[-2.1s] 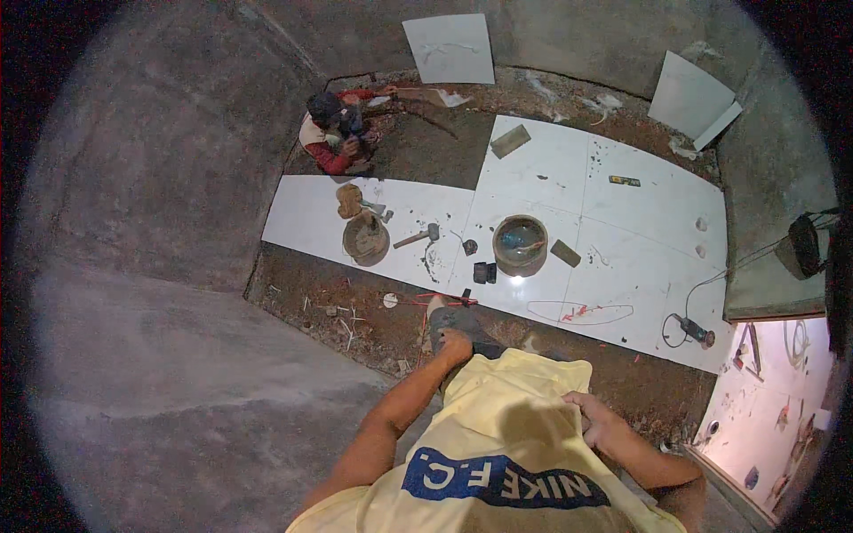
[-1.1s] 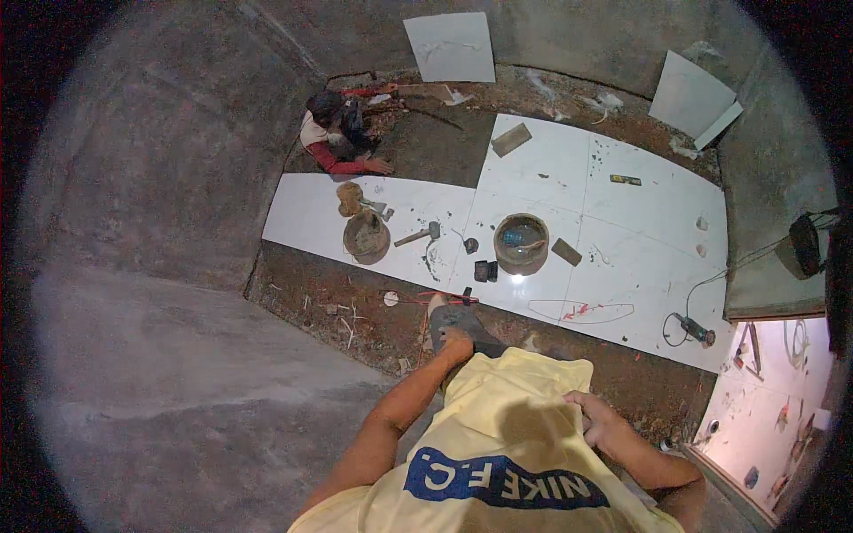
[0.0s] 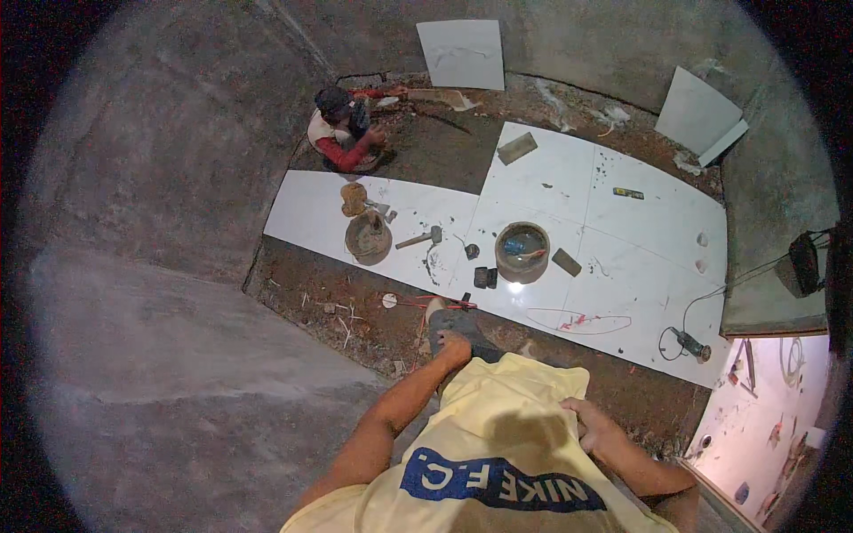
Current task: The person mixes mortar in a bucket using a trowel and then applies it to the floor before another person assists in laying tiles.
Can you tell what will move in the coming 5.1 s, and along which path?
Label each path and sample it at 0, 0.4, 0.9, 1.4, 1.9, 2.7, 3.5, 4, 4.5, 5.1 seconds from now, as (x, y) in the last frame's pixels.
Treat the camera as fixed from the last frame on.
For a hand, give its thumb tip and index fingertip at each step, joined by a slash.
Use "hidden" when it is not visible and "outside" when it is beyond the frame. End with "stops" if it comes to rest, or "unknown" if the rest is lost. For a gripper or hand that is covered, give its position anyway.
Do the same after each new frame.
right hand: (561, 404)/(551, 406) (561, 405)/(551, 406) (561, 405)/(553, 408) (561, 407)/(552, 406) (563, 404)/(551, 407) (562, 414)/(557, 410) (554, 428)/(550, 415) (561, 440)/(558, 417) (558, 408)/(551, 405) (562, 407)/(555, 408)

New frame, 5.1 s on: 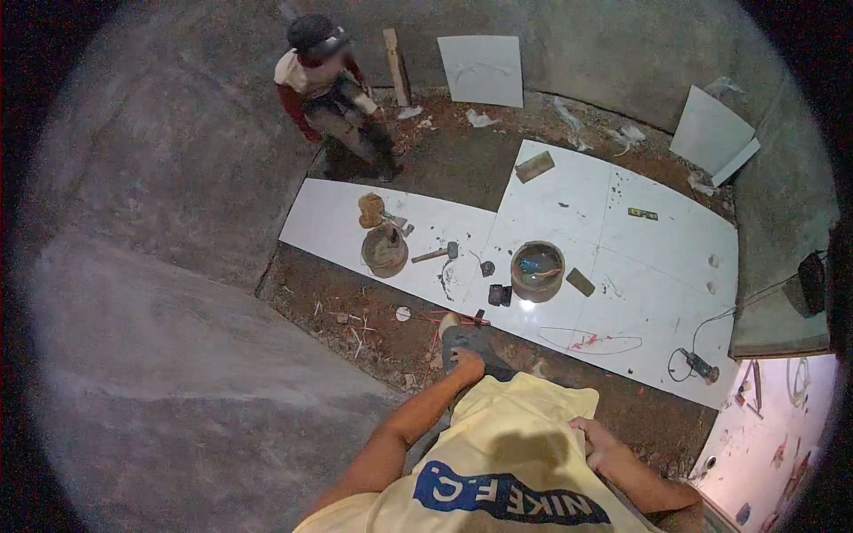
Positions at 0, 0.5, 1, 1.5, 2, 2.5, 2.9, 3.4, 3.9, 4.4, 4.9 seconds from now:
right hand: (571, 425)/(563, 426) (570, 423)/(560, 426) (567, 424)/(558, 428) (563, 453)/(563, 431) (565, 434)/(558, 438) (569, 421)/(561, 425) stops

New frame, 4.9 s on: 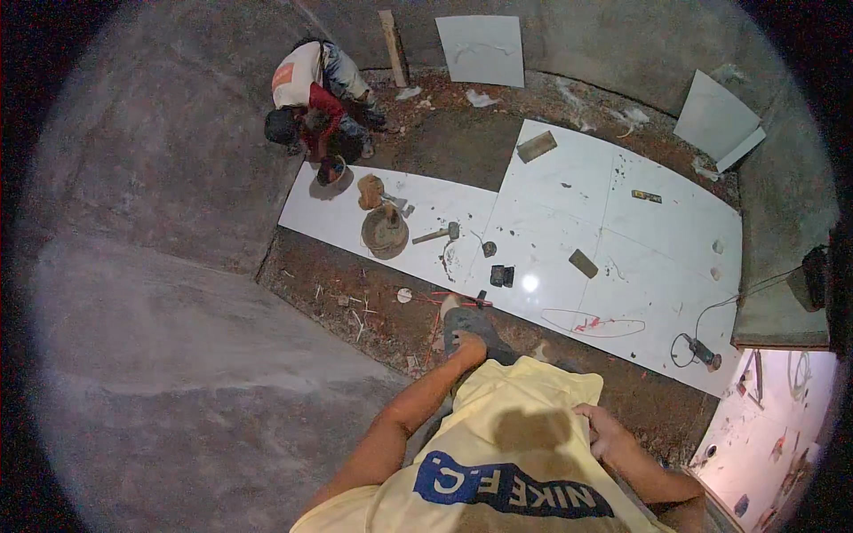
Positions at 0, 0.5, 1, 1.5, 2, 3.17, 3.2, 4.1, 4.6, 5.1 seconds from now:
right hand: (574, 412)/(567, 414) (577, 414)/(570, 417) (574, 411)/(565, 414) (574, 412)/(566, 416) (571, 411)/(561, 414) (572, 411)/(565, 416) (572, 412)/(565, 416) (569, 428)/(568, 418) (568, 436)/(567, 419) (572, 450)/(567, 419)

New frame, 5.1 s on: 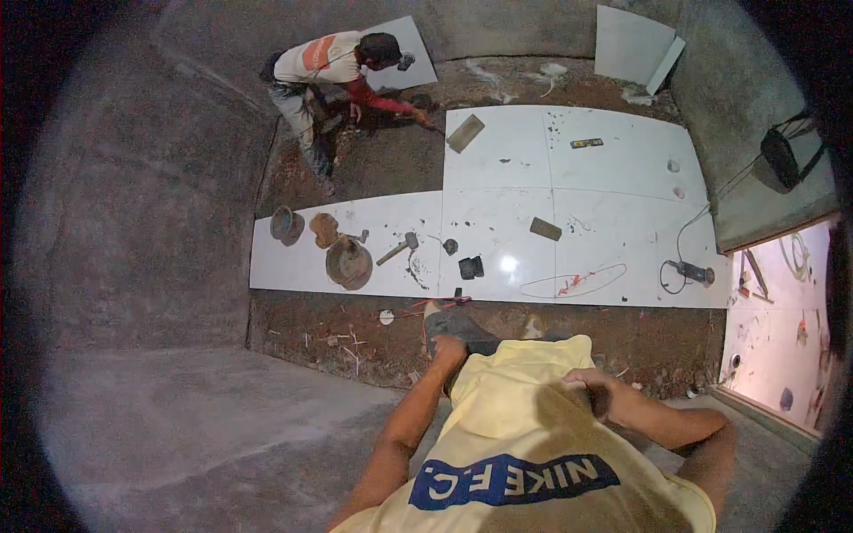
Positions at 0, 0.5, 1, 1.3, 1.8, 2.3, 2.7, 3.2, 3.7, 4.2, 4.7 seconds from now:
right hand: (580, 416)/(565, 387) (568, 386)/(561, 391) (568, 394)/(561, 392) (569, 386)/(564, 391) (575, 380)/(565, 389) (574, 413)/(564, 392) (580, 395)/(573, 389) (571, 376)/(563, 381) stops

